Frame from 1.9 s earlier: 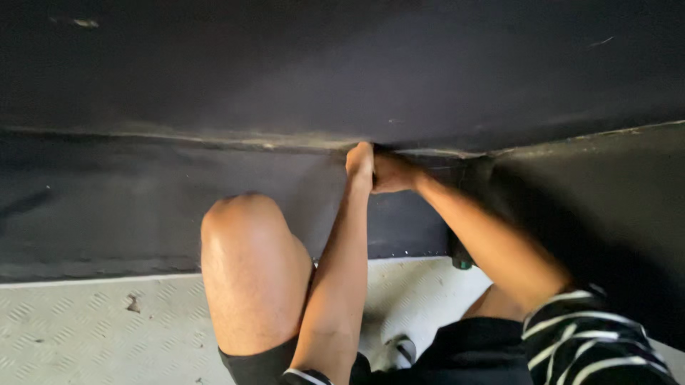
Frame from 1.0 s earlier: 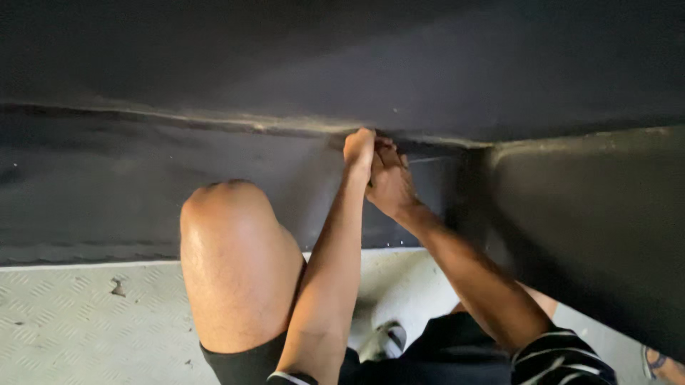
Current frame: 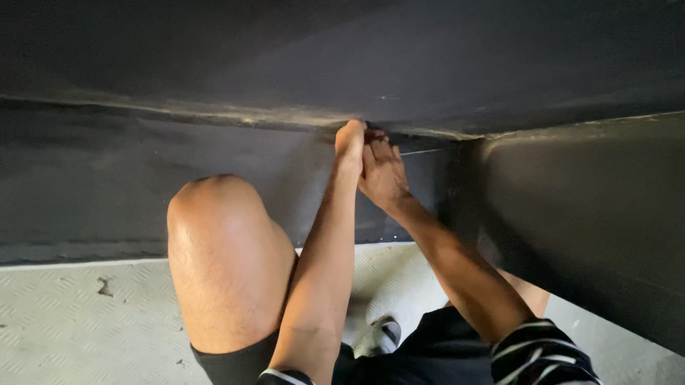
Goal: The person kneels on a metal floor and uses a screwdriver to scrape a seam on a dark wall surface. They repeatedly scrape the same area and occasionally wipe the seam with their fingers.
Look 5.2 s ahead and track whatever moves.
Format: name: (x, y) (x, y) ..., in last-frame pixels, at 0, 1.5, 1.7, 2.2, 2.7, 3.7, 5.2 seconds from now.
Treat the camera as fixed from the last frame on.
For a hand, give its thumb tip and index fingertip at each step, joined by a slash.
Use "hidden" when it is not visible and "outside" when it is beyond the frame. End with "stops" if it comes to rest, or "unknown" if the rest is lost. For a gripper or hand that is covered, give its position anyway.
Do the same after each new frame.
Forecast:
left hand: (362, 126)/(373, 125) (356, 114)/(364, 122) (354, 112)/(363, 125) (353, 119)/(357, 126) (355, 120)/(359, 125) (351, 125)/(348, 133) (343, 165)/(341, 148)
right hand: (357, 165)/(362, 148) (355, 156)/(359, 137) (349, 158)/(359, 144) (351, 170)/(354, 161) (351, 154)/(359, 150) (359, 159)/(360, 149) (350, 164)/(352, 153)

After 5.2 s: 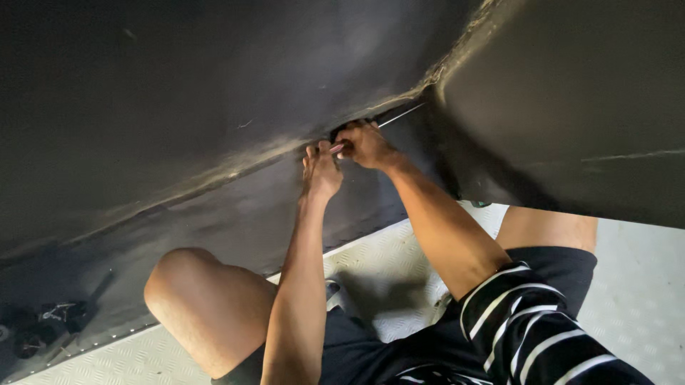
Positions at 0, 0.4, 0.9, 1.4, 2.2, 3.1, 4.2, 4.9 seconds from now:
long screwdriver with orange handle: (381, 125) (379, 128) (383, 125) (367, 132) (377, 138) (376, 134) (376, 131) (373, 129)
left hand: (335, 160)/(327, 146) (330, 163)/(325, 150) (332, 167)/(330, 154) (349, 146)/(333, 147) (367, 143)/(353, 165) (362, 149)/(349, 150) (364, 147)/(352, 142) (353, 149)/(344, 143)
right hand: (339, 156)/(337, 145) (338, 156)/(337, 146) (347, 151)/(342, 137) (368, 184)/(372, 175) stops

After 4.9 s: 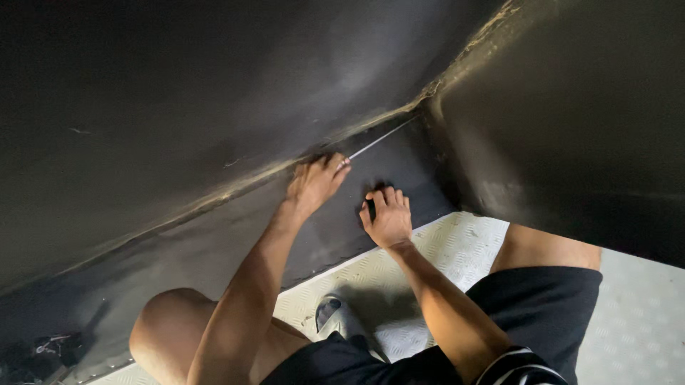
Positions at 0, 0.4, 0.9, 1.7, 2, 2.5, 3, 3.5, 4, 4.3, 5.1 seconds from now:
left hand: (344, 171)/(335, 163) (356, 162)/(351, 169) (351, 168)/(340, 164) (359, 181)/(350, 174) (353, 172)/(341, 162) (355, 159)/(360, 181) (348, 164)/(340, 159) (362, 171)/(348, 168) (363, 170)/(352, 169) (355, 166)/(345, 155) (358, 167)/(346, 162)

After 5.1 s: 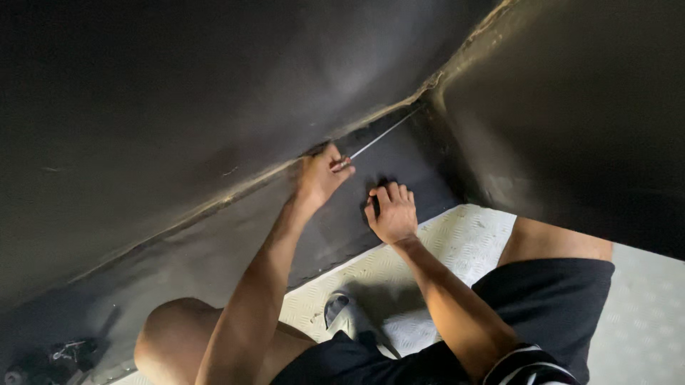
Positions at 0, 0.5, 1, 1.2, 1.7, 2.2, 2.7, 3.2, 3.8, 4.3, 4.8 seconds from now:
left hand: (353, 166)/(341, 161) (352, 162)/(350, 171) (352, 166)/(343, 161) (352, 166)/(338, 154) (357, 169)/(352, 170) (346, 157)/(338, 159) (349, 165)/(336, 158) (356, 164)/(344, 167) (350, 165)/(336, 162) (352, 157)/(347, 167) (348, 167)/(337, 158)

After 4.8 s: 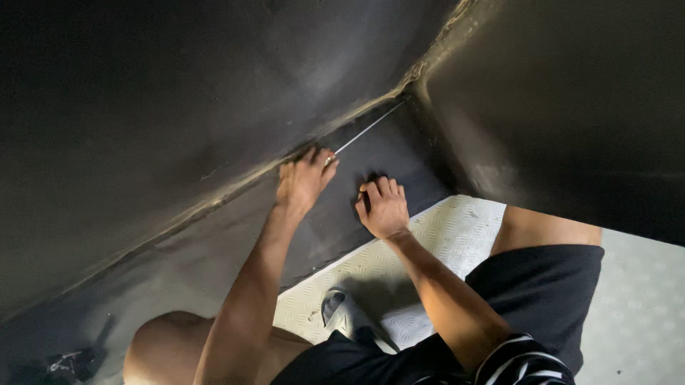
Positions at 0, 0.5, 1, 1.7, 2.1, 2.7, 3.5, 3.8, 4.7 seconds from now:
left hand: (334, 168)/(322, 159) (344, 174)/(345, 178) (329, 160)/(319, 149) (331, 158)/(322, 153) (336, 161)/(335, 169) (328, 156)/(314, 149) (333, 159)/(322, 152) (340, 160)/(336, 164) (343, 170)/(341, 177)

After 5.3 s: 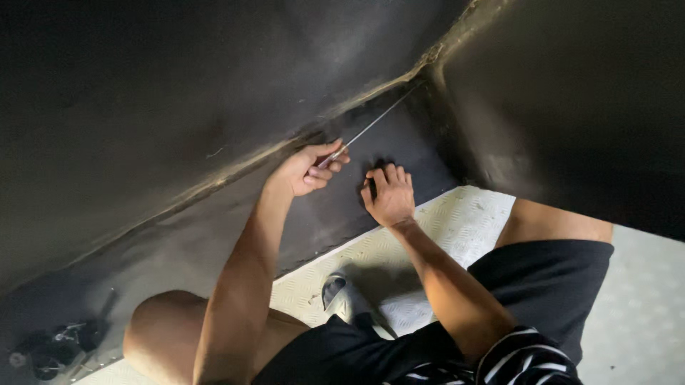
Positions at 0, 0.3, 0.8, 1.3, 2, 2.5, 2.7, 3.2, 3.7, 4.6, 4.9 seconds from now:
left hand: (340, 149)/(340, 161) (344, 156)/(335, 150) (338, 150)/(341, 159) (326, 143)/(337, 152) (319, 142)/(326, 149) (319, 156)/(325, 159) (312, 147)/(321, 160) (313, 151)/(316, 164) (310, 148)/(314, 159) (310, 153)/(317, 163) (309, 154)/(320, 164)

